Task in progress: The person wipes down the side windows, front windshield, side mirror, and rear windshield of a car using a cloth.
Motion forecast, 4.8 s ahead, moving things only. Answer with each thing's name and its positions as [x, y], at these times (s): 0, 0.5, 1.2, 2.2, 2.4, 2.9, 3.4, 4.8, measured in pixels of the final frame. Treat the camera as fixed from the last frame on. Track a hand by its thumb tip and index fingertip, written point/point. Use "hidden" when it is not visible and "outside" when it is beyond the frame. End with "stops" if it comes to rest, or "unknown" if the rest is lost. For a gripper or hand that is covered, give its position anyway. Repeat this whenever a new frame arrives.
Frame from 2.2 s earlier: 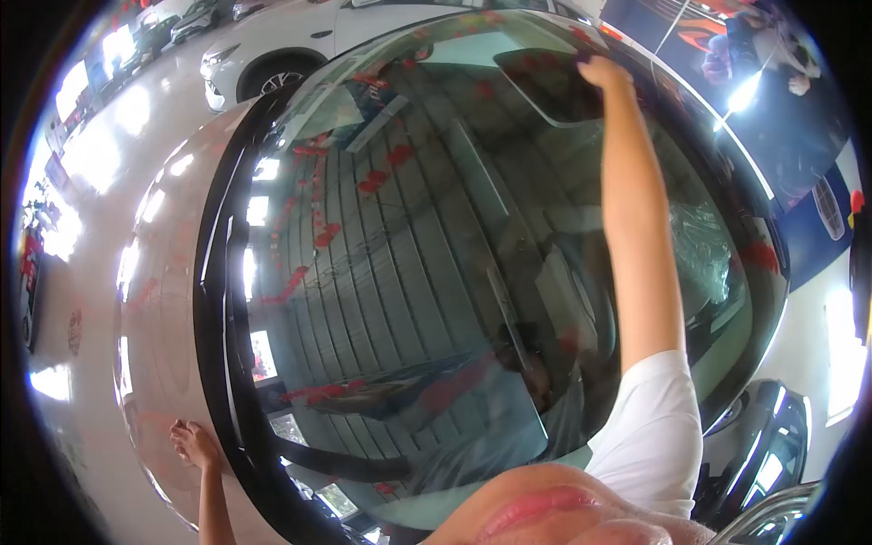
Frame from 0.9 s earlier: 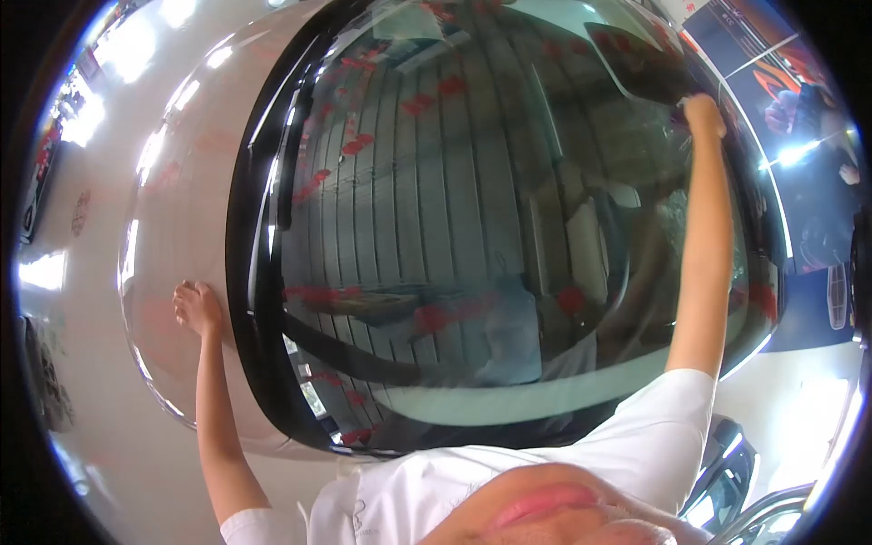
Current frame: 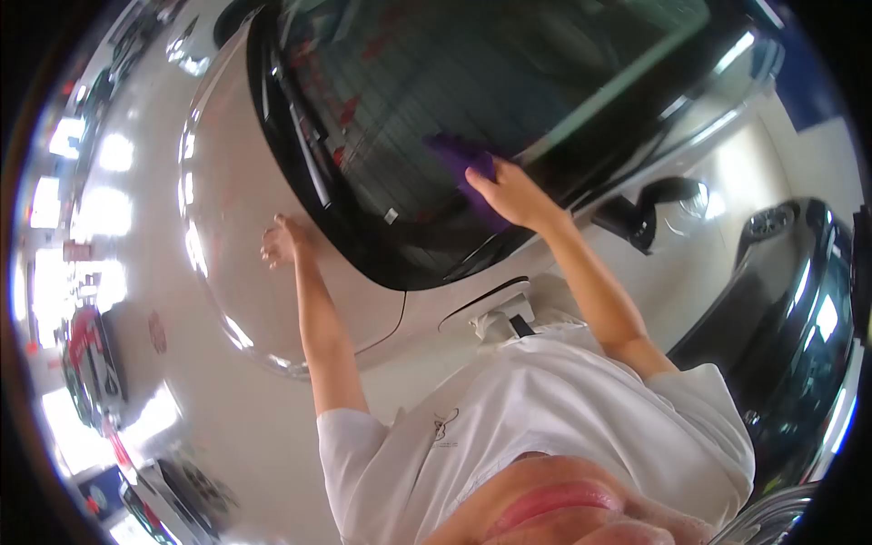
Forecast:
purple microfiber cloth: [470, 174] [664, 235] [755, 267] [730, 220] [696, 183] [697, 182] stops
left hand: [280, 215]/[265, 237] [307, 263]/[289, 256] [415, 301]/[385, 309] [481, 278]/[423, 306] [484, 280]/[426, 303] [589, 242]/[572, 241] [653, 215]/[652, 200] [635, 216]/[637, 206]
right hand: [471, 170]/[474, 163] [700, 251]/[673, 221] [769, 291]/[763, 266] [747, 226]/[732, 213] [711, 188]/[695, 182] [693, 182]/[690, 185] [699, 182]/[696, 181] [703, 169]/[690, 166]

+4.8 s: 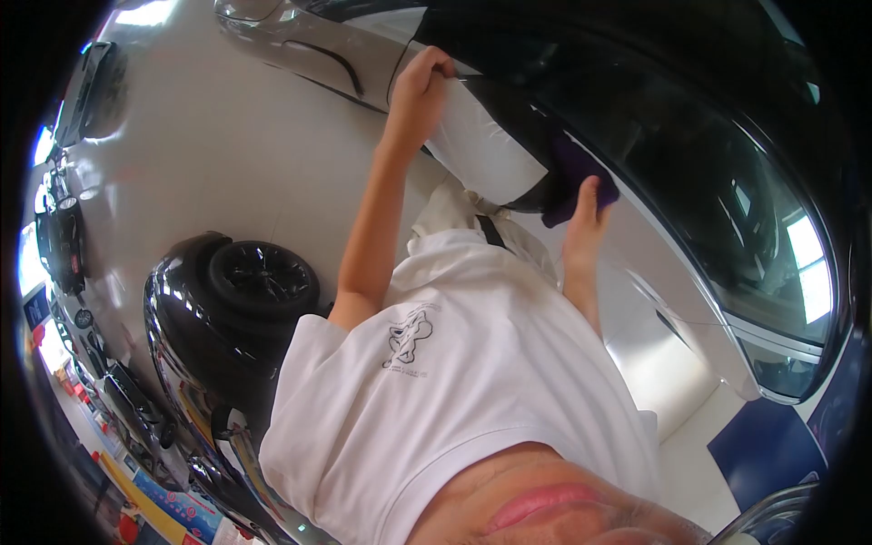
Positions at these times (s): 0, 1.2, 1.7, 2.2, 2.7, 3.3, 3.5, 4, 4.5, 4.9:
purple microfiber cloth: [578, 180] [549, 172] [552, 174] [549, 178] [548, 175] [546, 174] [557, 172] [492, 52] [481, 77] [561, 129]
left hand: [433, 76]/[448, 73] [443, 72]/[449, 70] [447, 68]/[454, 68] [455, 73]/[455, 71] [453, 81]/[457, 72] [445, 79]/[447, 70] [444, 83]/[446, 72] [440, 88]/[436, 84] [437, 88]/[436, 84] [443, 97]/[452, 83]
right hand: [590, 176]/[588, 169] [562, 212]/[557, 164] [561, 209]/[559, 170] [558, 208]/[557, 174] [553, 206]/[555, 172] [549, 204]/[554, 172] [572, 192]/[568, 165] [490, 64]/[512, 62] [483, 92]/[476, 68] [561, 152]/[572, 142]

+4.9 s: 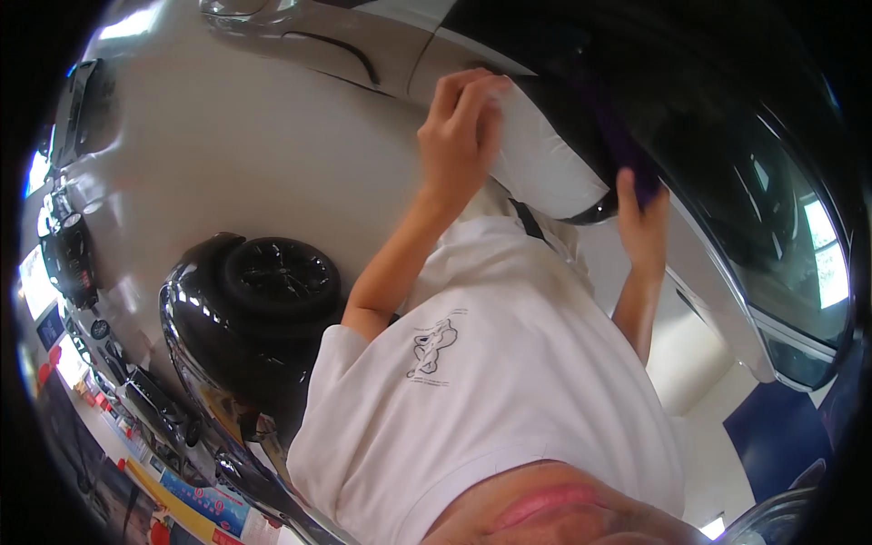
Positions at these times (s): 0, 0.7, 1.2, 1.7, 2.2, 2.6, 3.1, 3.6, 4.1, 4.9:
purple microfiber cloth: [620, 139] [640, 190] [591, 172] [703, 235] [796, 284] [802, 231] [816, 296] [736, 304] [677, 369] [721, 397]
left hand: [493, 101]/[505, 85] [479, 97]/[486, 65] [479, 101]/[509, 82] [488, 104]/[507, 87] [492, 111]/[504, 85] [485, 111]/[494, 83] [465, 105]/[465, 78] [734, 260]/[748, 263] [736, 310]/[756, 308] [730, 309]/[734, 313]
right hand: [622, 167]/[629, 152] [677, 219]/[656, 188] [595, 205]/[600, 165] [723, 276]/[723, 236] [770, 295]/[781, 288] [767, 212]/[815, 222] [804, 267]/[824, 290] [737, 323]/[738, 292] [677, 385]/[684, 368] [718, 408]/[722, 397]

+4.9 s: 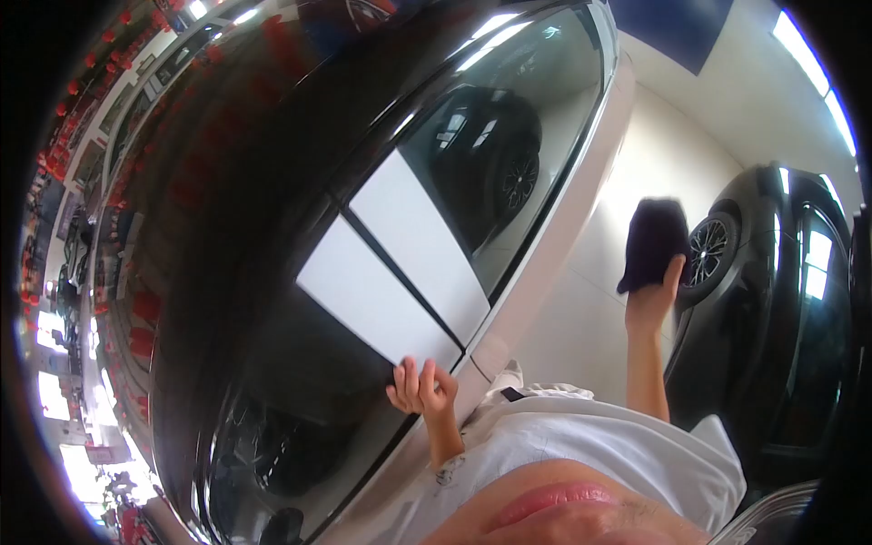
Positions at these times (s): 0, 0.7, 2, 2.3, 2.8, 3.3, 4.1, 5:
purple microfiber cloth: [655, 244] [522, 120] [679, 183] [674, 150] [620, 40] [599, 25] [665, 110] [593, 20]
left hand: [425, 367]/[427, 360] [426, 370]/[422, 364] [612, 152]/[598, 122] [601, 141]/[582, 122] [590, 129]/[578, 122] [590, 132]/[578, 125] [613, 85]/[602, 72] [609, 89]/[594, 86]
right hand: [677, 258]/[656, 232] [517, 158]/[513, 116] [695, 185]/[682, 176] [691, 147]/[676, 141] [624, 46]/[616, 48] [603, 39]/[598, 22] [671, 103]/[662, 106] [599, 29]/[590, 12]

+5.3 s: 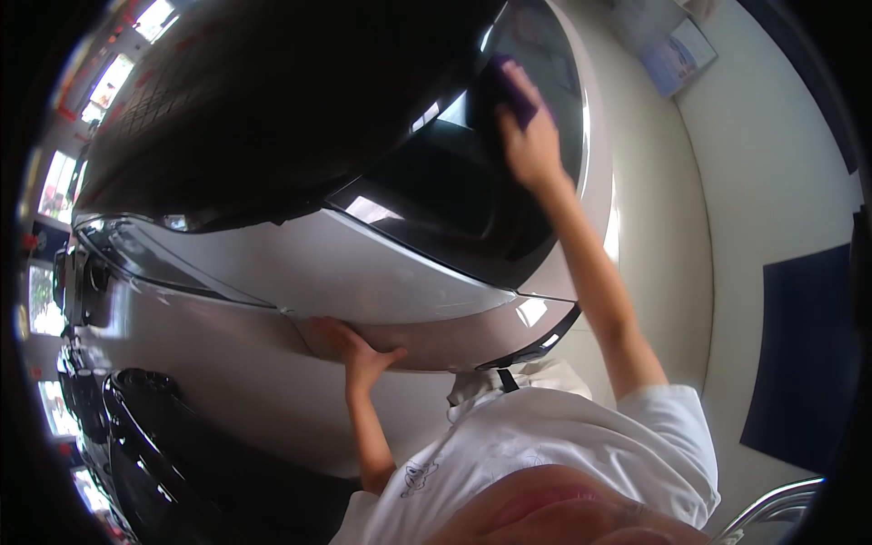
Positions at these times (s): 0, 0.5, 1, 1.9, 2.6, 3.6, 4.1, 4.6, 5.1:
purple microfiber cloth: [514, 93] [414, 222] [513, 7] outside outside [471, 134] [504, 70] outside outside
left hand: [401, 350]/[325, 318] [452, 333]/[392, 320] [518, 310]/[466, 308] [530, 257]/[485, 291] [507, 272]/[472, 303] [520, 257]/[490, 290] [519, 260]/[493, 285] [512, 219]/[470, 266] [487, 222]/[454, 260]
right hand: [502, 112]/[509, 72] [434, 289]/[379, 250] [485, 15]/outside [491, 6]/outside outside [482, 205]/[440, 163] [529, 106]/[502, 72] outside outside

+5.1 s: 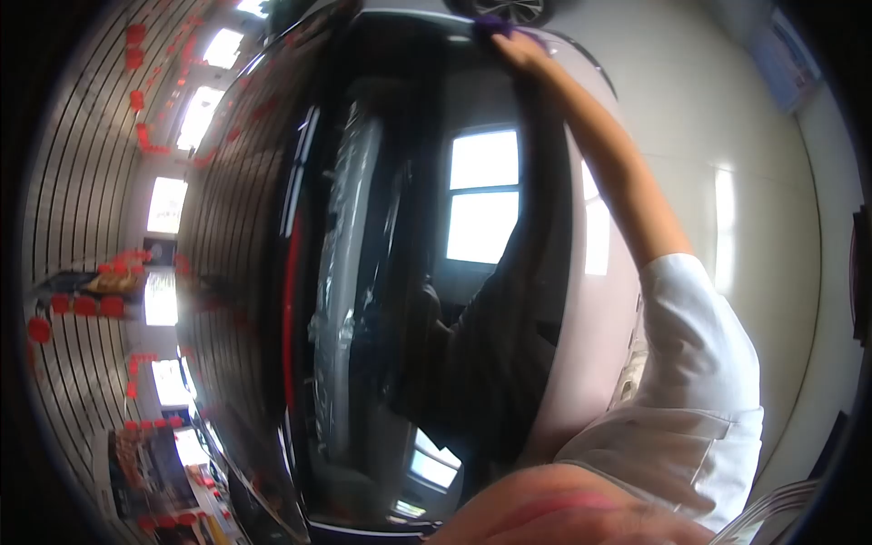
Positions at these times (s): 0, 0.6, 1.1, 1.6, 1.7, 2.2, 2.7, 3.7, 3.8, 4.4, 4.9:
purple microfiber cloth: [501, 30] [431, 307] [422, 523] [471, 428] [481, 367] [526, 28] [533, 111] [343, 522] [327, 518] [425, 525] [470, 535]
left hand: [403, 507]/[393, 507] [435, 511]/[421, 517] [438, 544]/[423, 539] [436, 538]/[421, 535] [434, 539]/[417, 537] [434, 531]/[434, 525] [437, 532]/[435, 527] [451, 534]/[439, 535] [451, 533]/[440, 535] [454, 544]/[447, 540] outside/[442, 539]
right hand: [492, 38]/[501, 36] [411, 320]/[373, 301] [443, 532]/[418, 534] [495, 440]/[453, 442] [499, 385]/[460, 370] [508, 34]/[520, 32] [522, 133]/[510, 93] [371, 529]/[345, 532] [348, 526]/[328, 526] [458, 530]/[433, 536] [447, 526]/[448, 525]

